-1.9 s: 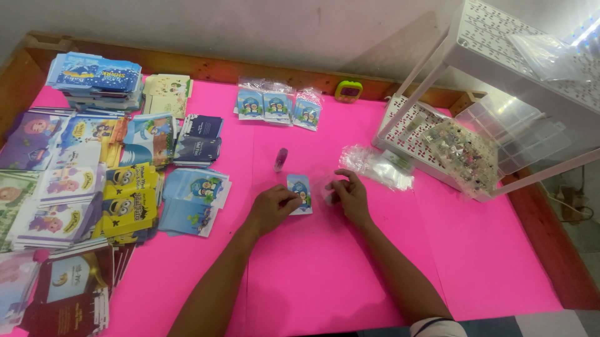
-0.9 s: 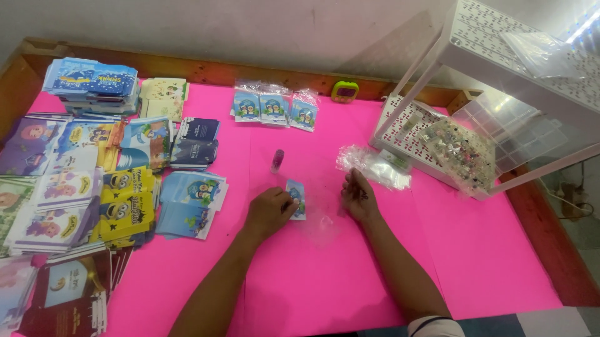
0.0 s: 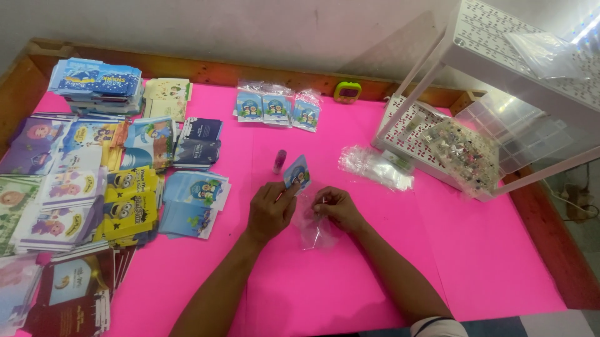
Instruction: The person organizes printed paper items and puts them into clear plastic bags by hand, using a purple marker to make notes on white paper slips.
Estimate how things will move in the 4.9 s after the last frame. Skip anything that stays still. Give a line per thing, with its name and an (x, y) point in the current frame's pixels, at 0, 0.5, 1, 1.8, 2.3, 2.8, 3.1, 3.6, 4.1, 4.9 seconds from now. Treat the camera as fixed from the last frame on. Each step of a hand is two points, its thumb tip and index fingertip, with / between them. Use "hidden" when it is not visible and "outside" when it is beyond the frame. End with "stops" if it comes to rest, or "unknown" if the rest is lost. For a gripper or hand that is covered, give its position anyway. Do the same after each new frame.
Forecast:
blue cartoon paper envelope: (297, 174) (300, 181) (304, 186) (298, 194) (300, 193) (302, 197) (304, 199) (309, 206) (308, 207) (312, 211)
small clear plastic bag: (315, 226) (313, 225) (316, 229) (315, 228) (319, 227) (319, 227) (321, 227) (316, 215) stops
left hand: (293, 196)/(299, 185) (292, 195)/(300, 188) (296, 200)/(302, 192) (283, 202)/(285, 174) (288, 205)/(289, 174) (291, 200)/(293, 178) (293, 198)/(293, 180) (292, 197)/(297, 190) stops
right hand: (313, 209)/(315, 197) (305, 216)/(307, 204) (305, 220)/(304, 204) (311, 207)/(310, 197) (307, 212)/(307, 191) (308, 213)/(308, 186) (305, 222)/(303, 185) (307, 217)/(307, 184) (307, 215)/(309, 179) (309, 216)/(311, 179)

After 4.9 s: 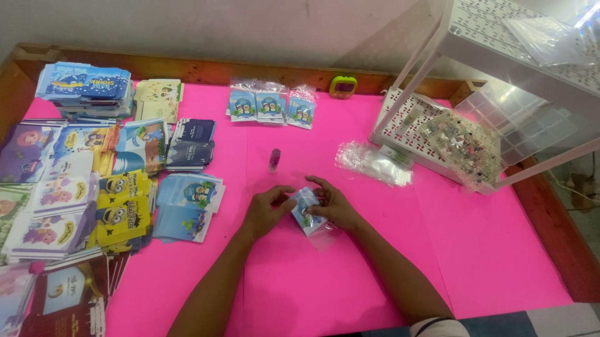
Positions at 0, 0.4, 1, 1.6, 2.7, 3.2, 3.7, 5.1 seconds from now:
left hand: (295, 202)/(293, 191) (294, 203)/(294, 193) (292, 199)/(293, 190) (292, 200)/(291, 191) (293, 199)/(294, 193) (293, 204)/(294, 196) (293, 206)/(295, 197) (289, 202)/(286, 175)
right hand: (306, 214)/(307, 177) (306, 214)/(306, 178) (306, 215)/(307, 178) (306, 215)/(305, 179) (307, 216)/(305, 181) (307, 217)/(303, 184) (307, 218)/(303, 186) (312, 201)/(310, 178)

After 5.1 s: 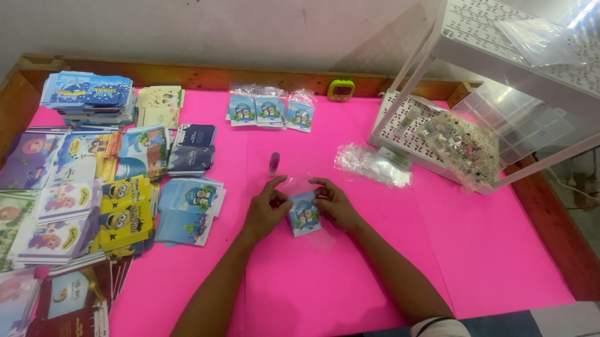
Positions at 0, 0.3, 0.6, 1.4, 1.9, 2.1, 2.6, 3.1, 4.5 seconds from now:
blue cartoon paper envelope: (304, 213) (301, 216) (300, 214) (305, 193) (313, 137) (304, 122) (298, 114) stops
small clear plastic bag: (302, 207) (301, 209) (300, 206) (306, 187) (315, 133) (305, 118) (299, 110) stops
left hand: (289, 204)/(286, 178) (288, 202)/(285, 178) (288, 205)/(286, 179) (289, 199)/(286, 177) (292, 206)/(298, 200) (292, 206)/(298, 201) (292, 205)/(298, 202) (291, 205)/(297, 202) (227, 187)/(231, 179)
right hand: (312, 204)/(309, 181) (312, 208)/(308, 184) (313, 203)/(311, 177) (317, 195)/(324, 174) (319, 152)/(324, 134) (306, 141)/(313, 121) (298, 129)/(307, 112) (296, 135)/(310, 110) (291, 186)/(293, 180)

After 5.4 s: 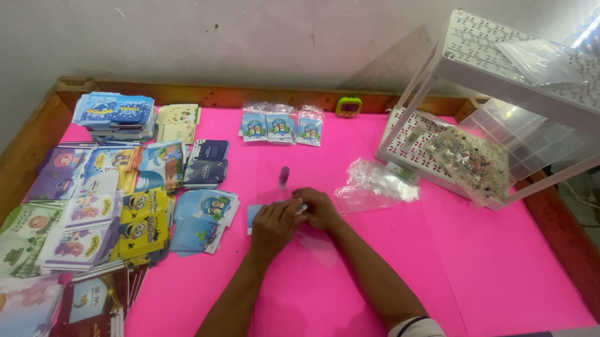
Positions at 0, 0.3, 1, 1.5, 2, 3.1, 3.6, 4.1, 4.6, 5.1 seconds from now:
blue cartoon envelope sheet with white back: (272, 217) (298, 199) (295, 217) (303, 214) stops
purple glue stick: (283, 177) (283, 177) (283, 179) (275, 187) (275, 179) (286, 184) (286, 186) (287, 195) (275, 191) (298, 179)
left hand: (305, 214)/(301, 200) (274, 200)/(274, 192) (287, 186)/(279, 176) (266, 181)/(274, 168) (278, 182)/(279, 183) (286, 187)/(283, 183) (286, 189)/(283, 182) (287, 200)/(285, 192) (278, 194)/(277, 195) (299, 180)/(297, 182)
right hand: (293, 211)/(291, 202) (312, 190)/(310, 182) (302, 194)/(300, 186) (305, 193)/(306, 185) (304, 192)/(301, 182) (292, 210)/(301, 190) (293, 211)/(300, 191) (292, 212)/(300, 190) (305, 206)/(305, 178) (314, 205)/(313, 169)

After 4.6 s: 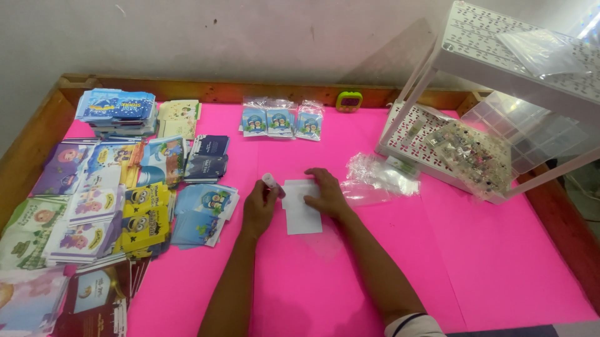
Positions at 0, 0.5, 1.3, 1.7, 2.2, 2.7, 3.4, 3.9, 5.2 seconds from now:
purple glue stick: (274, 185) (298, 174) (313, 173) (296, 173) (285, 174) (267, 169) (269, 164) (273, 167) (273, 167)
left hand: (277, 188)/(277, 190) (298, 174)/(296, 177) (311, 177)/(308, 172) (293, 178)/(291, 173) (282, 181)/(281, 174) (264, 170)/(251, 152) (273, 167)/(266, 164) (278, 173)/(270, 167) (274, 198)/(274, 192)
right hand: (304, 200)/(305, 172) (313, 199)/(312, 164) (311, 200)/(319, 154) (311, 201)/(315, 158) (310, 200)/(305, 172) (310, 201)/(302, 170) (311, 201)/(301, 173) (310, 197)/(297, 188) (300, 198)/(287, 189)

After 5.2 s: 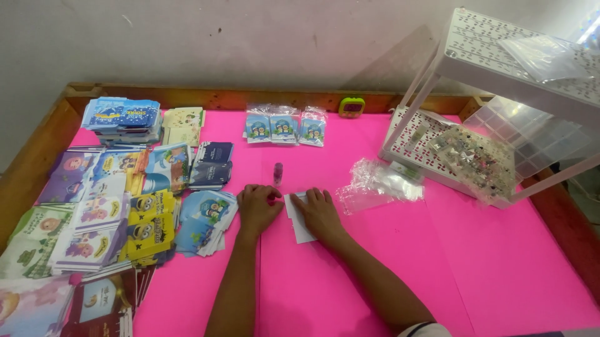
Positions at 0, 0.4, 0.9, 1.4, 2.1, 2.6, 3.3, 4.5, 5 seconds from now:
blue cartoon envelope sheet with white back: (304, 217) (305, 217) (307, 217) (310, 218) (306, 207) (304, 204) (307, 205) (301, 187) (302, 186)
left hand: (279, 205)/(278, 198) (285, 206)/(283, 202) (288, 205)/(289, 202) (292, 215)/(291, 202) (285, 212)/(290, 202) (288, 207)/(288, 196) (294, 205)/(290, 193) (290, 199)/(282, 182) (292, 198)/(292, 194)
right hand: (305, 205)/(291, 195) (306, 205)/(292, 196) (315, 206)/(301, 199) (307, 227)/(307, 201) (308, 220)/(306, 201) (309, 196)/(306, 179) (305, 208)/(310, 189) (312, 195)/(321, 169) (309, 193)/(323, 167)

